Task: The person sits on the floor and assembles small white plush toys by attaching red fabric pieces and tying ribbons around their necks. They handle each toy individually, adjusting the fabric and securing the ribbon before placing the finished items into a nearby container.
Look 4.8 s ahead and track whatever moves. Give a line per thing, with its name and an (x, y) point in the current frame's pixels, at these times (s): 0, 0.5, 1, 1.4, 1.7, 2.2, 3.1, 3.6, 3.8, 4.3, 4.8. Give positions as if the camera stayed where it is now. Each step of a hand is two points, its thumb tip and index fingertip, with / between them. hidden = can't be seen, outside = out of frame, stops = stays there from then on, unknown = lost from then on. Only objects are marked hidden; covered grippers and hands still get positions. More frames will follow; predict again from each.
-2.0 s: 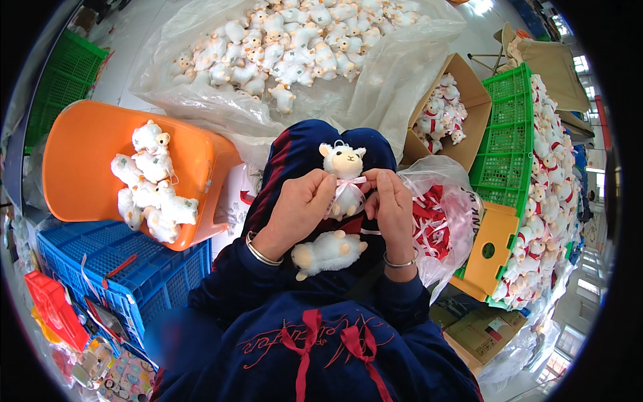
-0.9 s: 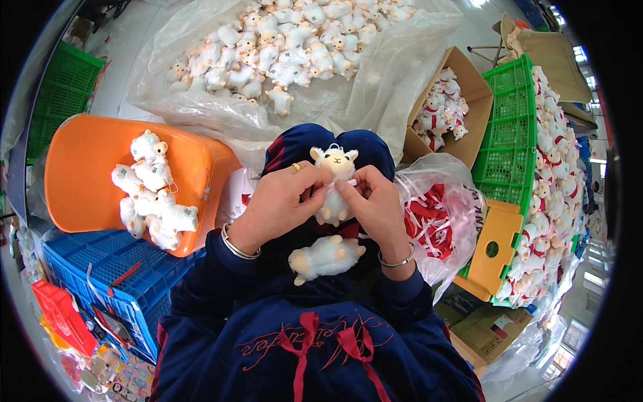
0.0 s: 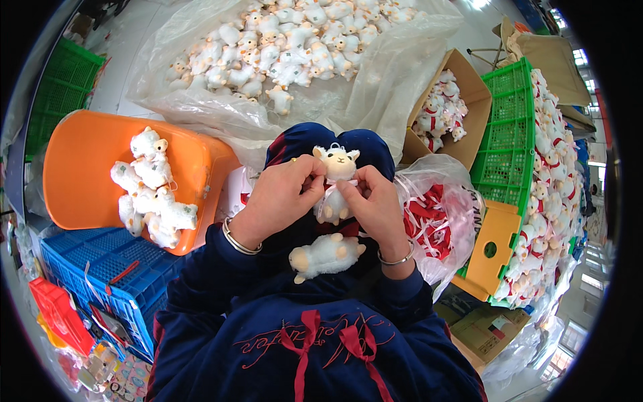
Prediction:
left hand: (320, 181)/(319, 174) (325, 191)/(323, 186) (331, 192)/(330, 185) (329, 190)/(330, 182) (330, 188)/(330, 182) (328, 188)/(324, 186) (327, 188)/(330, 180) (329, 187)/(330, 181) (328, 189)/(325, 185) (317, 176)/(319, 183) (318, 175)/(308, 188)

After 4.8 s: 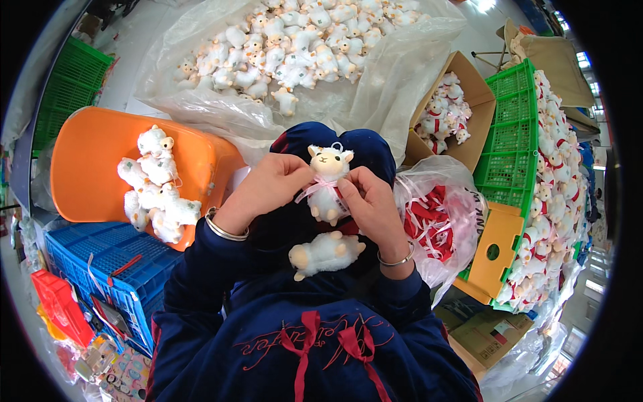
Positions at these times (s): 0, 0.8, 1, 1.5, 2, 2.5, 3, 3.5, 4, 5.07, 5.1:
white plush lamb with red cape and pink ribbon: (328, 183) (327, 182) (331, 182) (339, 183) (341, 184) (339, 185) (339, 185) (339, 183) (491, 126) hidden hidden
red fabric piece with pale ribbon: (348, 226) (348, 226) (348, 226) (348, 226) (348, 226) (348, 226) (348, 226) (348, 226) (348, 226) (361, 201) (360, 203)
left hand: (318, 172)/(309, 185) (320, 174)/(315, 181) (324, 179)/(323, 183) (330, 182)/(331, 188) (335, 185)/(335, 193) (330, 190)/(329, 198) (338, 193)/(330, 198) (322, 211)/(316, 194) (326, 206)/(331, 190) (325, 225)/(331, 199) (328, 226)/(336, 192)
right hand: (340, 182)/(343, 188) (340, 184)/(342, 188) (346, 182)/(347, 185) (355, 186)/(352, 188) (353, 186)/(354, 187) (352, 184)/(352, 192) (350, 185)/(349, 192) (363, 188)/(361, 178) (482, 154)/(506, 148) (375, 213)/(376, 213) (376, 212)/(375, 211)

